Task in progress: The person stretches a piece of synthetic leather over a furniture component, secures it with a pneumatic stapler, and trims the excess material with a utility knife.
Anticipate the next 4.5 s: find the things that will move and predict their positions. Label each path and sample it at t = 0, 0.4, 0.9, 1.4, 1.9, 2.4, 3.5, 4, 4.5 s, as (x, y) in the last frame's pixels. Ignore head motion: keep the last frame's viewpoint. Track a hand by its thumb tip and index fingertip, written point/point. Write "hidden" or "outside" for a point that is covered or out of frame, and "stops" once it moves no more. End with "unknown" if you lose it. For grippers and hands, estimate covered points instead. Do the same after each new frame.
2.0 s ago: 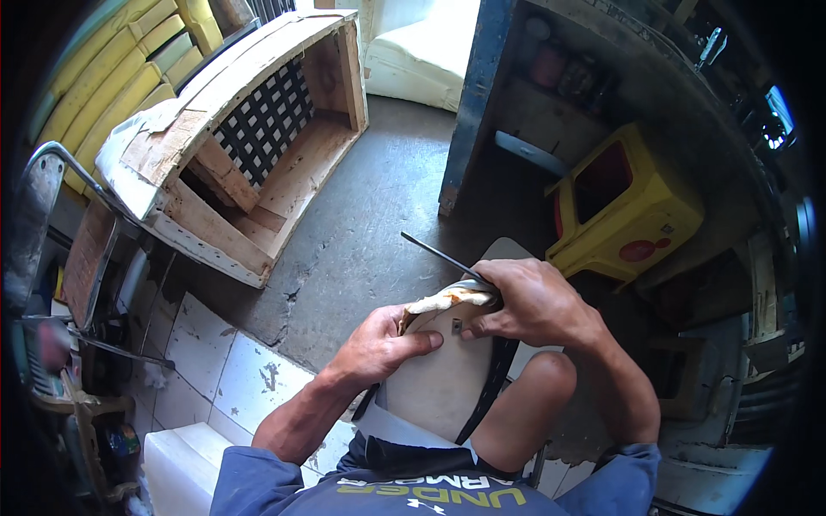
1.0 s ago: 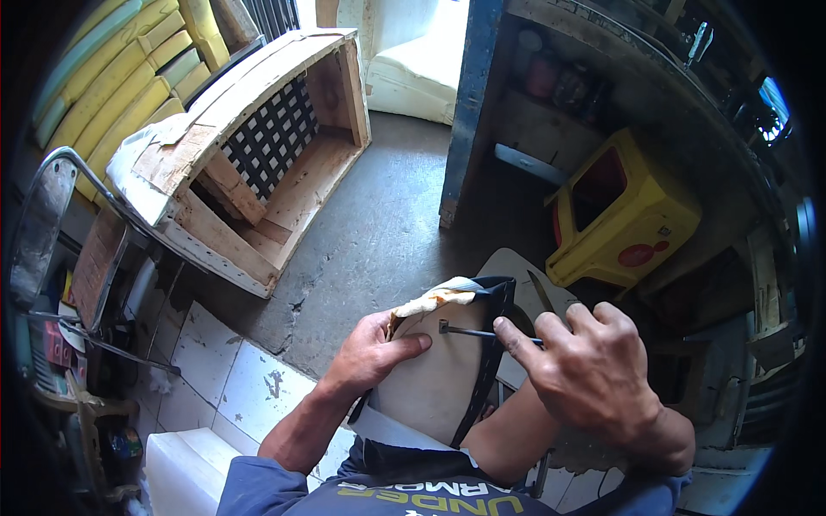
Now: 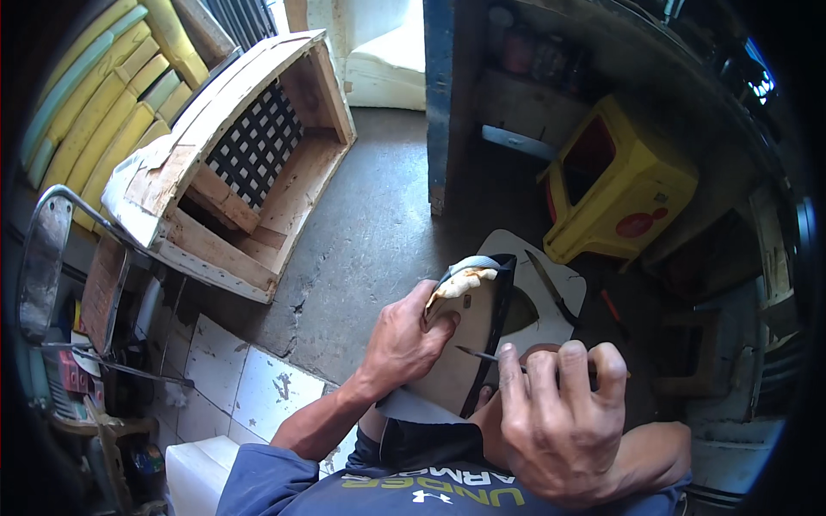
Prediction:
wooden panel with black synthetic leather cover: (460, 342) (451, 297) (584, 280) (393, 306) (382, 355) (444, 375) (446, 373) (451, 375) (419, 385)
left hand: (453, 319)/(445, 296) (456, 262)/(441, 221) (597, 173)/(594, 144) (341, 379)/(324, 269) (252, 325)/(282, 281) (369, 320)/(396, 276) (430, 300)/(448, 283) (438, 295)/(445, 279) (382, 300)/(385, 286)
right hand: (528, 379)/(522, 346) (588, 371)/(595, 363) (547, 338)/(558, 308) (407, 381)/(416, 336) (491, 416)/(511, 385) (476, 364)/(475, 278) (477, 328)/(478, 296) (482, 318)/(483, 292) (433, 305)/(437, 296)

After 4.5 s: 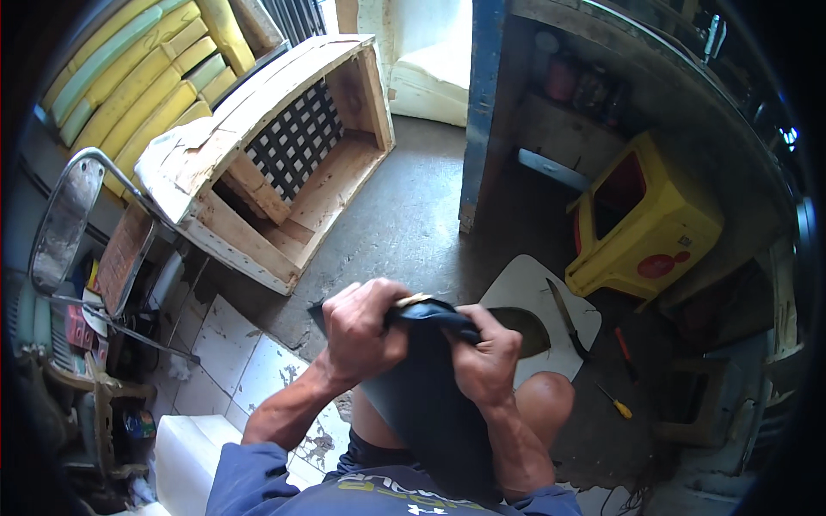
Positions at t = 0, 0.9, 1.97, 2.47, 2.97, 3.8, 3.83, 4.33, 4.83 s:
wooden panel with black synthetic leather cover: (426, 393) (483, 392) (479, 398) (479, 410) (464, 408) (456, 409) (438, 406) (430, 387) (384, 310)
left hand: (401, 307)/(407, 293) (478, 327)/(492, 312) (475, 388)/(441, 381) (462, 409)/(414, 393) (484, 398)/(420, 384) (447, 400)/(422, 389) (448, 399)/(425, 388) (453, 381)/(426, 371) (370, 300)/(350, 300)
right hand: (451, 318)/(455, 310) (514, 349)/(519, 340) (465, 361)/(480, 360) (468, 363)/(484, 369) (439, 321)/(462, 347) (460, 320)/(466, 325) (486, 315)/(487, 316) (439, 439)/(463, 393) (435, 368)/(438, 320)

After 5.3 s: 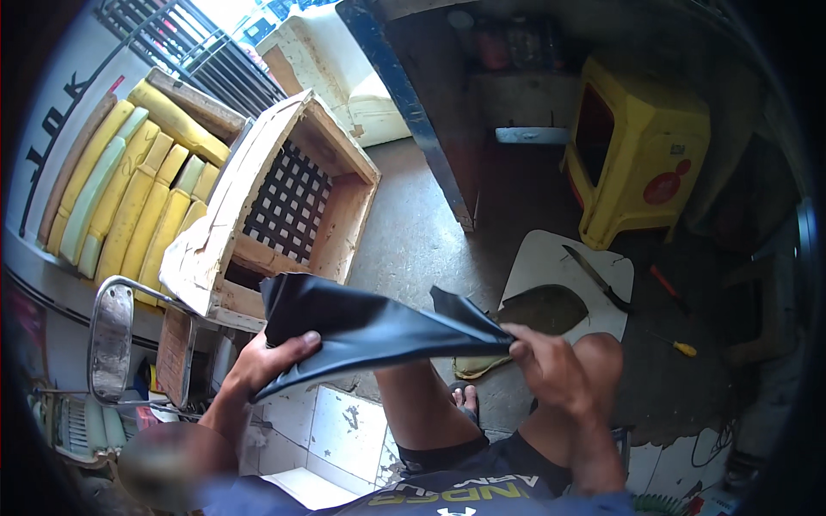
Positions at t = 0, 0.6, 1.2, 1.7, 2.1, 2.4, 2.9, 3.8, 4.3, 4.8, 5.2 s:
wooden panel with black synthetic leather cover: (374, 329) (387, 337) (369, 325) (368, 332) (372, 320) (558, 300) (557, 295) (559, 302) (557, 302) (562, 301) (566, 302)
blue pneumatic stapler: (622, 445) (622, 445) hidden hidden hidden hidden (611, 449) (586, 452) (598, 439) (616, 424) (627, 401)
left hand: (315, 331)/(316, 324) (347, 338)/(345, 327) (345, 325)/(350, 320) (353, 336)/(357, 327) (342, 348)/(341, 322) (536, 375)/(533, 354) (556, 364)/(556, 350) (556, 370)/(557, 357) (545, 380)/(557, 355) (548, 381)/(557, 359) (539, 394)/(558, 361)
right hand: (517, 335)/(512, 323) (466, 424)/(490, 390) (410, 349)/(451, 326) (355, 369)/(412, 353) (535, 339)/(541, 315) (610, 424)/(631, 410) (595, 462)/(619, 448) (571, 467)/(589, 433) (584, 453)/(600, 419) (607, 438)/(615, 413) (621, 419)/(627, 396)

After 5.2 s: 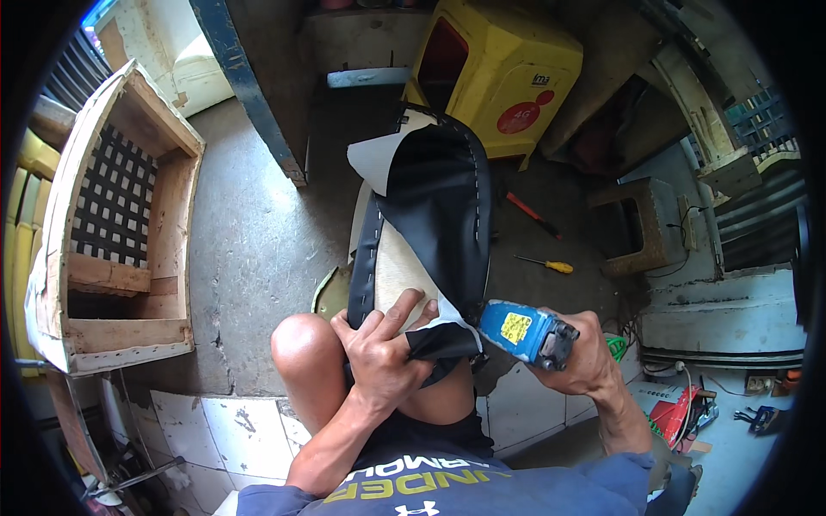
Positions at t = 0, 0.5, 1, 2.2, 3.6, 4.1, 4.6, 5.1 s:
wooden panel with black synthetic leather cover: (423, 245) (425, 241) (419, 233) (405, 237) (383, 257) (390, 253) stops
blue pneumatic stapler: (521, 332) (532, 294) (545, 286) (478, 394) (488, 416) (468, 424) (473, 415) (499, 414)
left hand: (422, 350)/(432, 312) (420, 356)/(431, 317) (432, 339)/(429, 308) (424, 316)/(415, 289) (413, 372)/(417, 369) (413, 372)/(416, 368) (409, 374)/(411, 369) (429, 364)/(419, 359)
right hand: (526, 355)/(525, 331) (540, 318)/(547, 313) (539, 322)/(545, 307) (477, 412)/(485, 381) (472, 437)/(487, 397) (459, 439)/(472, 403) (462, 434)/(480, 395) (482, 432)/(498, 395)

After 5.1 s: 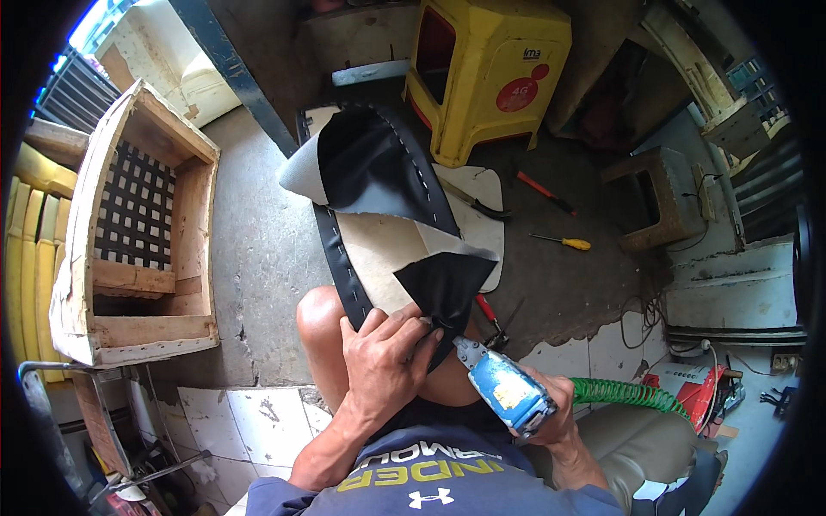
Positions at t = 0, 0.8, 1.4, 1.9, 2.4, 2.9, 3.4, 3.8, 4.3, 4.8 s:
wooden panel with black synthetic leather cover: (390, 232) (386, 224) (388, 232) (389, 240) (405, 251) (398, 227) (407, 248) (381, 242) (425, 283) (446, 274)
blue pneumatic stapler: (507, 388) (497, 376) (485, 396) (507, 391) (532, 347) (531, 350) (529, 354) (525, 362) (525, 362) hidden
left hand: (435, 338)/(423, 332) (429, 338)/(420, 336) (431, 337)/(419, 336) (428, 339)/(418, 336) (427, 341)/(412, 342) (422, 342)/(405, 348) (419, 355)/(404, 356) (417, 380)/(407, 378) (431, 429)/(425, 421) (418, 417)/(418, 410)
right hand: (491, 409)/(506, 369) (490, 397)/(502, 358) (485, 410)/(493, 366) (505, 396)/(512, 360) (532, 358)/(544, 339) (462, 337)/(453, 323) (454, 343)/(448, 328) (514, 301)/(529, 288) (527, 237)/(543, 202) (530, 257)/(562, 230)

